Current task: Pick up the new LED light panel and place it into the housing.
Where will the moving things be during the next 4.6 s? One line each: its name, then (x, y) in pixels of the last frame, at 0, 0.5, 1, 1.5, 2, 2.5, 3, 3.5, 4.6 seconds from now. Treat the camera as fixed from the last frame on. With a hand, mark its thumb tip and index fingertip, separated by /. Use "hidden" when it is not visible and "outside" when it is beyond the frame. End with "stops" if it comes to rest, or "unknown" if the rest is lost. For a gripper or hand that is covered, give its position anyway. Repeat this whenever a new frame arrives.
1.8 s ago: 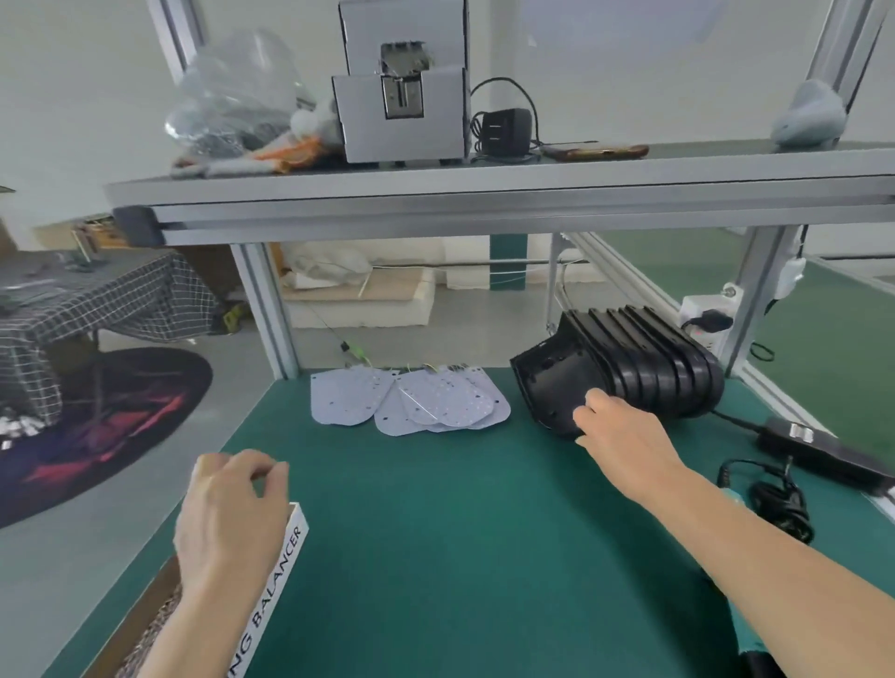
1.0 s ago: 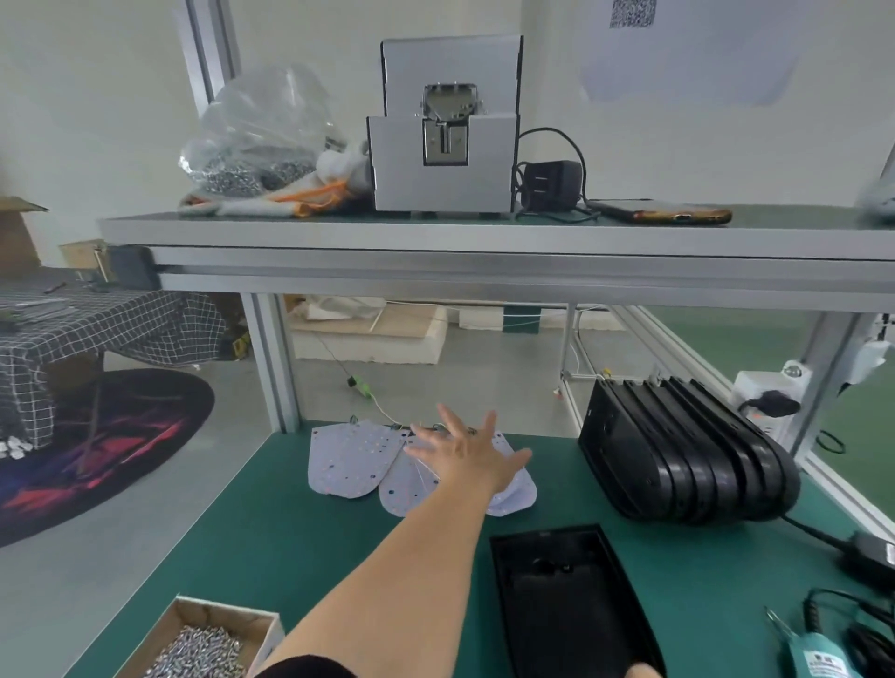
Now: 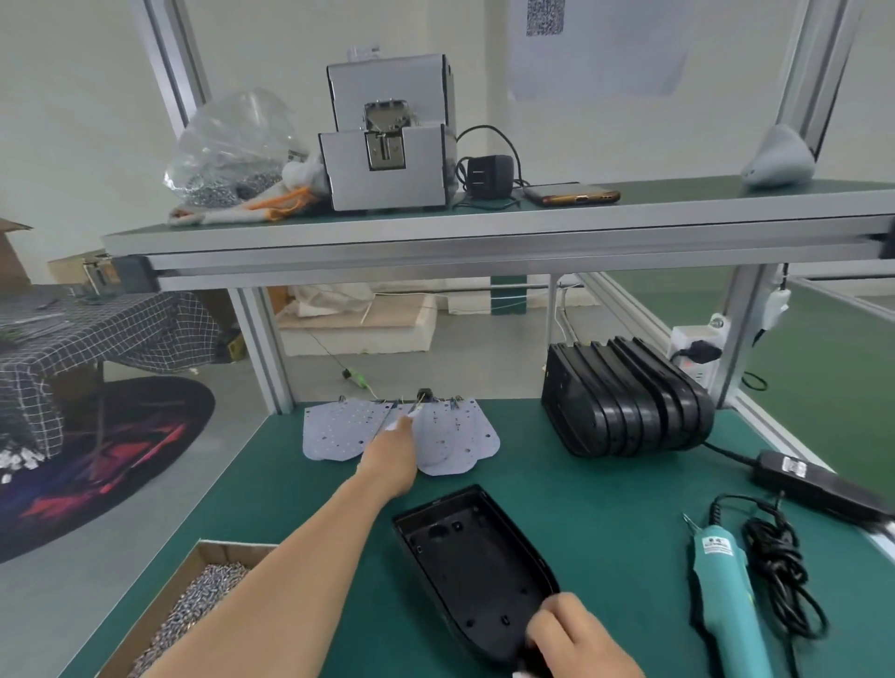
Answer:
white LED panel with black cable: (412, 428) (397, 425) (418, 440) (356, 493) (368, 535) (408, 549) (408, 557) (423, 552) (430, 546)

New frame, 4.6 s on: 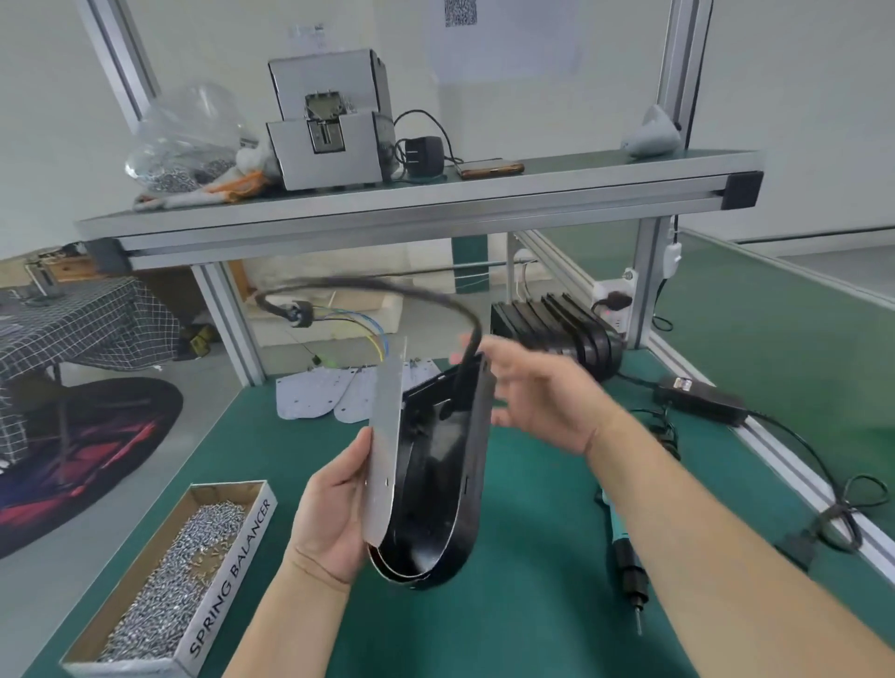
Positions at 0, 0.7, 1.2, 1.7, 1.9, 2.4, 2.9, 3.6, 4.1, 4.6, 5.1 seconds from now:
black plastic taillight housing: (434, 472) (389, 486) (462, 518) (461, 482) (421, 552) (436, 450) (438, 426) (424, 439) (431, 446) (437, 451) (457, 486)
white LED panel with black cable: (385, 447) (341, 416) (418, 432) (398, 435) (445, 447) (522, 562) (517, 512) (480, 496) (487, 497) (492, 509) (451, 470)
left hand: (371, 432)/(410, 431) (354, 440)/(363, 406) (444, 466)/(453, 453) (384, 450)/(407, 430) (414, 473)/(390, 391) (430, 440)/(423, 381) (430, 412)/(433, 355) (400, 436)/(441, 371) (421, 433)/(441, 385) (413, 390)/(422, 387) (390, 385)/(427, 396)
right hand: (485, 377)/(451, 349) (564, 438)/(546, 430) (350, 296)/(371, 324) (422, 262)/(401, 252) (437, 240)/(461, 277) (443, 398)/(447, 371) (445, 370)/(438, 358) (436, 376)/(439, 367) (468, 390)/(458, 370) (492, 466)/(505, 422) (482, 431)/(478, 388)

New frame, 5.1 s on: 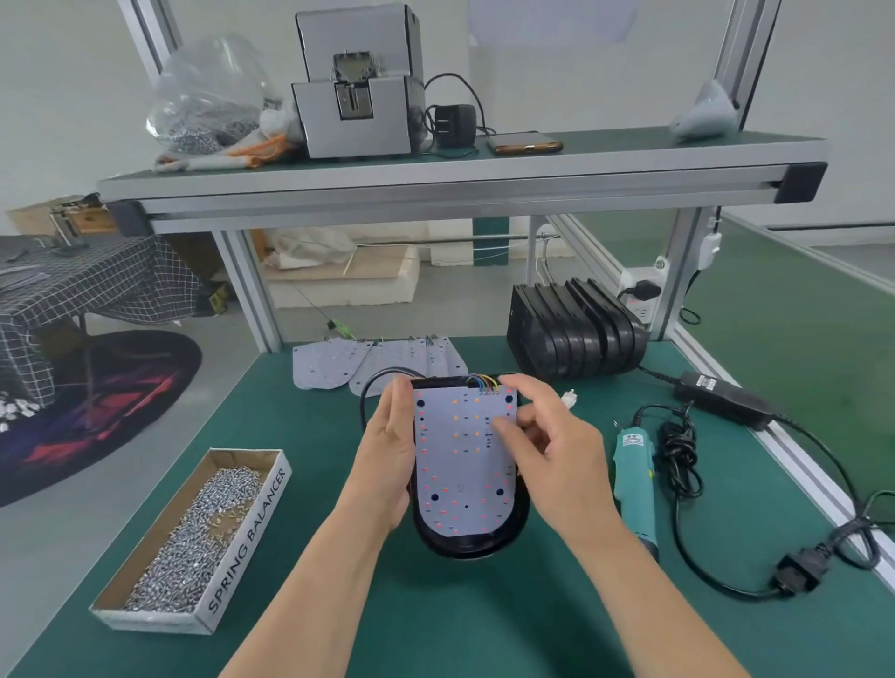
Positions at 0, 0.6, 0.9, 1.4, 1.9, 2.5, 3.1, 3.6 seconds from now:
black plastic taillight housing: (468, 472) (477, 488) (463, 483) (472, 488) (447, 481) (422, 503) (412, 500) (437, 509)
white LED panel with black cable: (466, 460) (477, 488) (464, 485) (469, 488) (447, 480) hidden hidden hidden
left hand: (410, 372)/(445, 383) (466, 409)/(462, 386) (447, 404)/(449, 384) (466, 413)/(455, 398) (438, 434)/(439, 413) (367, 471)/(390, 441) (364, 468)/(366, 443) (443, 450)/(466, 380)
right hand: (499, 423)/(498, 380) (501, 422)/(477, 373) (488, 433)/(475, 432) (494, 416)/(498, 410) (533, 395)/(512, 364) (437, 436)/(420, 429) (454, 445)/(481, 435) (431, 427)/(424, 429)

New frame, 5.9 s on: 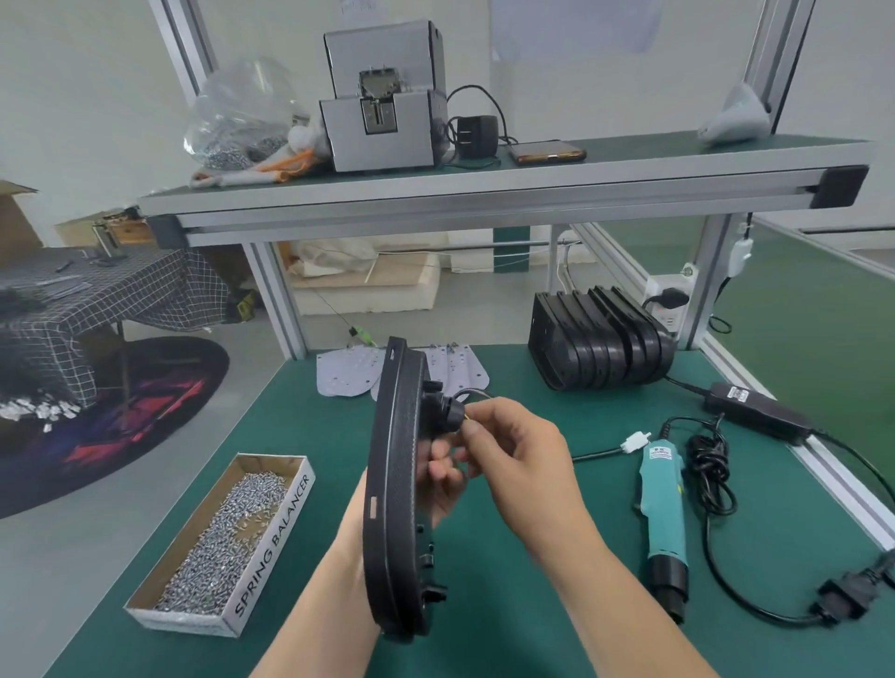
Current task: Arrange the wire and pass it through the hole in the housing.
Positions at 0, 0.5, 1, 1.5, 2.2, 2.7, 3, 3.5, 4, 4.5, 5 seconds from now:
black plastic taillight housing: hidden hidden (442, 493) (495, 526) (487, 525) stops
white LED panel with black cable: hidden hidden hidden (496, 526) (486, 527) (486, 524) (486, 524) (484, 523) (493, 548) stops
teal electric screwdriver: (663, 517) (663, 517) (663, 517) (663, 517) (663, 517) (663, 517) (663, 517) (663, 517) (663, 517) (658, 487) (621, 386)
handful of small silver screws: hidden hidden hidden hidden hidden hidden (275, 487) (377, 490) (497, 494) stops
right hand: (462, 426)/(455, 426) (457, 441)/(457, 423) (474, 450)/(475, 430) (495, 452)/(479, 452) (498, 492)/(512, 484) (497, 491)/(513, 486) (499, 492)/(515, 489) (497, 490)/(515, 487) (618, 464)/(642, 455) (658, 464)/(649, 473) (614, 362)/(622, 369)

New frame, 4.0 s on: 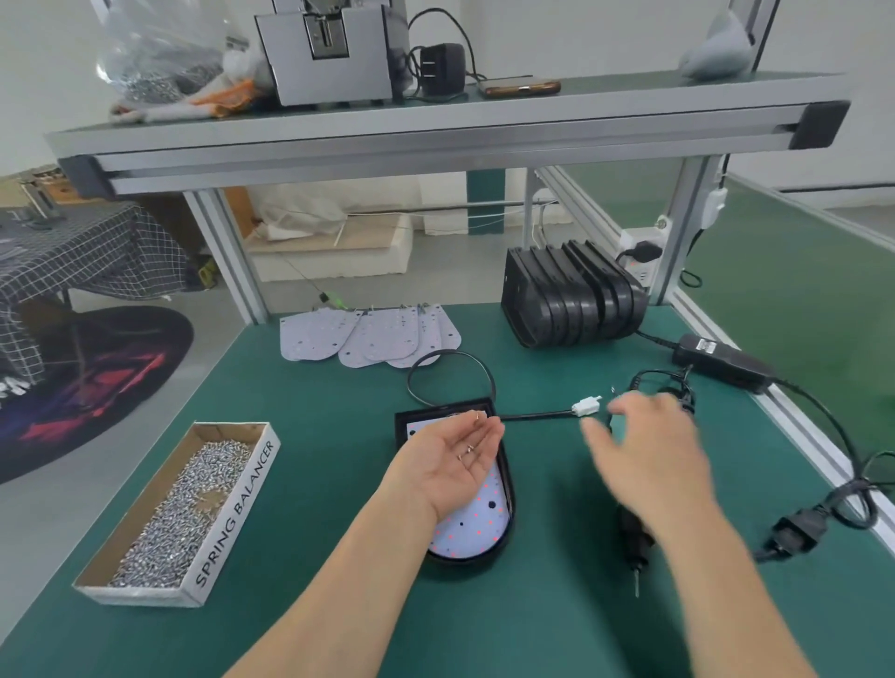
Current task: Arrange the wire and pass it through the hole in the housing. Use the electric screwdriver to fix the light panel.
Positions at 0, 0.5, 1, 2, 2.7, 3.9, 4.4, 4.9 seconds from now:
white LED panel with black cable: (464, 506) (464, 506) (464, 506) (464, 506) (464, 506) (481, 492) stops
teal electric screwdriver: (636, 510) (634, 435) (596, 315) (594, 283) (615, 273) (572, 285) (568, 289) (562, 294)
handful of small silver screws: (468, 452) (465, 450) (468, 456) (467, 452) (493, 427) hidden hidden hidden
left hand: (485, 421)/(492, 422) (486, 424)/(481, 425) (491, 434)/(491, 424) (483, 436)/(489, 423) (492, 436)/(498, 421) (483, 439)/(474, 440) (486, 437)/(481, 420) (491, 440)/(493, 422)
right hand: (589, 417)/(612, 408) (628, 416)/(619, 425) (587, 313)/(595, 321) (573, 306)/(588, 316) (562, 308)/(578, 305) (519, 312)/(528, 327) (522, 315)/(533, 327) (517, 319)/(529, 330)

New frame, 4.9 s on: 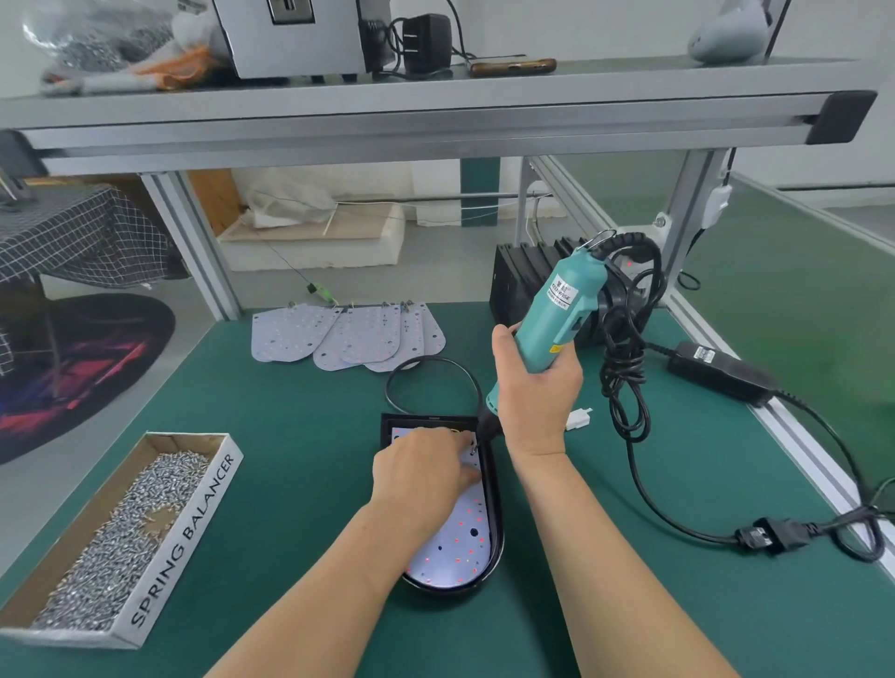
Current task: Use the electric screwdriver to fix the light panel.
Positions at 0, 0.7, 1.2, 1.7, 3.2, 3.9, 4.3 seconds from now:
black plastic taillight housing: (445, 503) (437, 497) (435, 496) (411, 496) stops
white LED panel with black cable: (453, 523) (441, 520) (436, 524) (378, 513) stops
teal electric screwdriver: (545, 333) (521, 333) (556, 321) (589, 372) (591, 385) stops
left hand: (473, 456)/(476, 435) (470, 457)/(477, 433) (469, 459)/(475, 426) (417, 476)/(428, 458) (419, 501)/(432, 491) (424, 500)/(428, 487) (406, 481)/(425, 475)
right hand: (503, 326)/(515, 339) (478, 332)/(496, 357) (503, 306)/(512, 321) (565, 337)/(568, 354) (557, 350)/(562, 369) stops

